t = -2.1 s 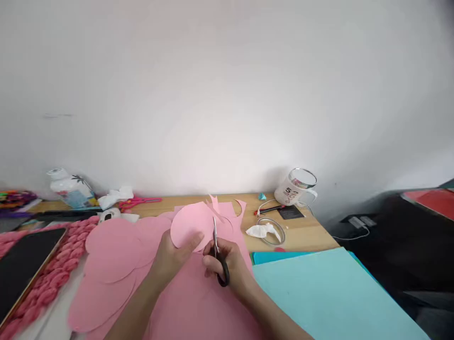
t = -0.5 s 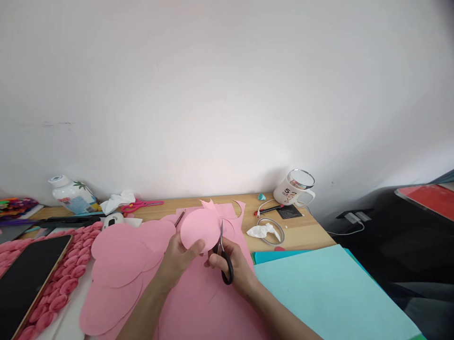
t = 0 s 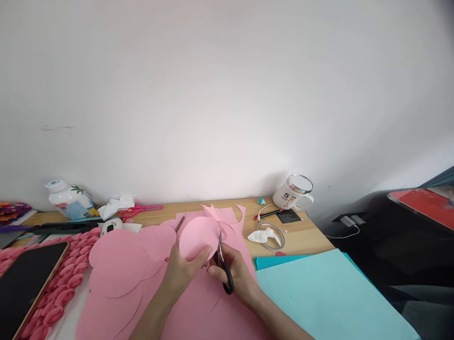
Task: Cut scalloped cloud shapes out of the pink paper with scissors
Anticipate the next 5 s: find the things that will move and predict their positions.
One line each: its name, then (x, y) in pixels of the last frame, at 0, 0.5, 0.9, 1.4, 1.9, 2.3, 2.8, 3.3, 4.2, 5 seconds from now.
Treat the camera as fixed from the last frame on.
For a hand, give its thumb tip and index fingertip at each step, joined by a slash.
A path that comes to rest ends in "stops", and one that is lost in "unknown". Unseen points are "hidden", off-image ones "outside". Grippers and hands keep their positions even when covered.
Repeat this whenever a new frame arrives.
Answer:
pink paper offcut: (219, 220) (225, 224) stops
left hand: (211, 246)/(207, 254) (217, 250)/(210, 259) (217, 250)/(211, 252) (217, 253)/(211, 255) (214, 254)/(207, 260) (212, 250)/(205, 262) (211, 248)/(203, 258) (214, 250)/(208, 256) (214, 249)/(206, 246) (214, 250)/(206, 242)
right hand: (209, 276)/(212, 266) (213, 280)/(215, 266) (215, 277)/(216, 267) (217, 275)/(213, 269) (215, 272)/(217, 270) (212, 271)/(218, 269) (213, 272)/(220, 274) (211, 276)/(218, 268) stops

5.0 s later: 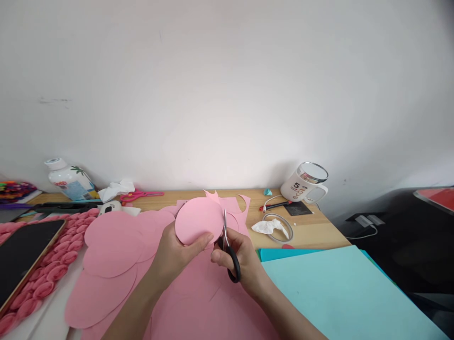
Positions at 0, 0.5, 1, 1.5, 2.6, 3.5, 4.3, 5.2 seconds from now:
black-handled scissors: (227, 246) (227, 246) (225, 247) (227, 246) (227, 245) (228, 244) (239, 237) (252, 231)
round pink paper cutout: (199, 221) (199, 220) (196, 218) (199, 221) (198, 216) (200, 217) (207, 221) (211, 233)
pink paper offcut: (226, 208) (226, 208) (226, 209) (228, 210) (234, 216) stops
left hand: (211, 234)/(204, 226) (209, 232)/(202, 227) (206, 228)/(199, 237) (210, 236)/(203, 227) (205, 226)/(196, 221) (204, 226)/(198, 210) (210, 229)/(205, 205) (217, 241)/(212, 205)
right hand: (209, 256)/(217, 253) (210, 255)/(215, 248) (207, 257)/(214, 253) (208, 256)/(219, 250) (210, 252)/(217, 253) (211, 250)/(216, 251) (218, 235)/(227, 237) (234, 225)/(238, 223)

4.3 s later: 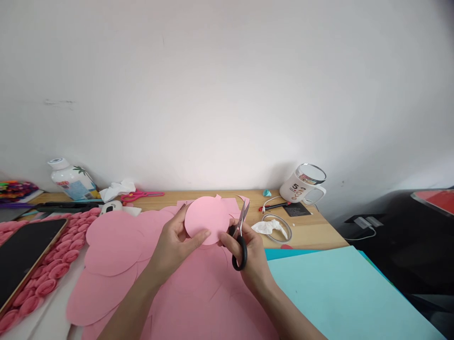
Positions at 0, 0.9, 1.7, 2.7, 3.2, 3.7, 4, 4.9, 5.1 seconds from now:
black-handled scissors: (239, 236) (251, 230) (242, 237) (228, 244) stops
round pink paper cutout: (207, 220) (211, 232) (211, 223) (201, 214) (204, 218) stops
left hand: (210, 227)/(205, 205) (217, 240)/(212, 205) (200, 218)/(179, 190) (204, 221)/(206, 245) (208, 225)/(209, 252) (209, 226)/(211, 252) (209, 226)/(210, 252) (207, 230)/(209, 253) (207, 230)/(209, 253)
right hand: (218, 234)/(227, 236) (233, 224)/(238, 222) (224, 233)/(235, 245) (211, 249)/(218, 247) (213, 250)/(220, 252) stops

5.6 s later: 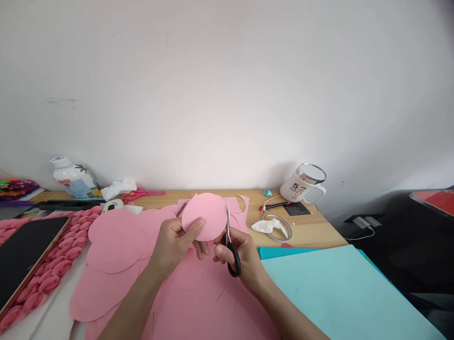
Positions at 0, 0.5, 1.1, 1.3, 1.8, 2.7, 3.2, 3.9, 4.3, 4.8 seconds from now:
black-handled scissors: (229, 242) (228, 244) (227, 243) (228, 242) (227, 241) (227, 242) (227, 242) (227, 243) (227, 243) (237, 234)
round pink paper cutout: (204, 216) (201, 215) (202, 219) (203, 220) (202, 220) (202, 220) (201, 219) (200, 219) (201, 220) (103, 218)
left hand: (207, 226)/(203, 248) (204, 223)/(197, 245) (206, 226)/(195, 248) (206, 226)/(194, 248) (207, 227)/(196, 249) (208, 231)/(197, 254) (205, 226)/(194, 253) (203, 224)/(190, 252) (204, 223)/(190, 253) (132, 208)/(134, 213)
right hand: (211, 250)/(219, 250) (211, 249)/(218, 254) (209, 255)/(220, 249) (210, 252)/(222, 250) (209, 252)/(220, 248) (210, 253)/(221, 249) (210, 251)/(218, 251) (208, 255)/(217, 249) (208, 253)/(217, 250) (223, 227)/(228, 225)

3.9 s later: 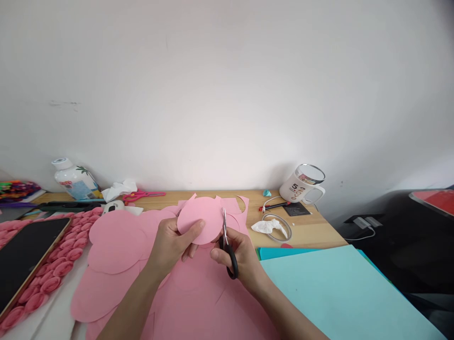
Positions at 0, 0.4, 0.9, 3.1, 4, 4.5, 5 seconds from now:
black-handled scissors: (226, 244) (227, 244) (237, 235) (237, 243) (341, 270) outside outside
round pink paper cutout: (200, 220) (201, 221) (105, 218) (116, 236) stops
pink paper offcut: (232, 212) (232, 212) (232, 212) (212, 253) (320, 324) hidden hidden
pink sheet with traced outlines: (203, 283) (203, 283) (203, 283) (203, 283) (203, 283) (210, 245) (210, 243)
left hand: (203, 224)/(190, 253) (204, 224)/(190, 253) (132, 209)/(135, 214) (220, 235)/(221, 236) outside/(289, 250) outside/(251, 304) outside
right hand: (208, 256)/(217, 249) (208, 253)/(217, 251) (223, 228)/(227, 225) (224, 231)/(220, 243) (330, 267)/(316, 271) unknown

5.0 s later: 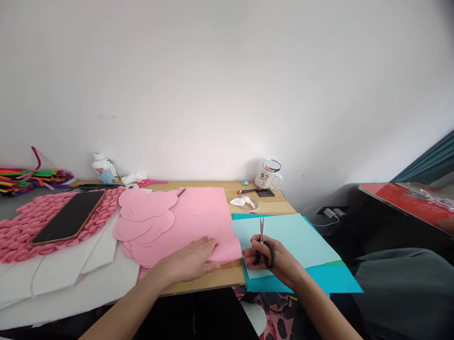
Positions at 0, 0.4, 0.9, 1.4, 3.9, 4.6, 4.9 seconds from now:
black-handled scissors: (262, 246) (238, 222) (237, 204) (282, 126) (232, 185) (227, 174) (206, 200)
pink sheet with traced outlines: (201, 221) (199, 217) (203, 225) (227, 175) (200, 176) (198, 185) (142, 169)
left hand: (220, 266)/(219, 254) (213, 237)/(198, 249) (204, 243)/(204, 221) (199, 210)/(199, 219) (195, 187)/(195, 184) (200, 189)/(196, 184) (183, 167)/(180, 162)
right hand: (252, 239)/(253, 245) (225, 217)/(229, 221) (225, 216)/(233, 208) (255, 148)/(257, 138) (223, 180)/(224, 185) (217, 173)/(221, 169) (197, 202)/(198, 197)

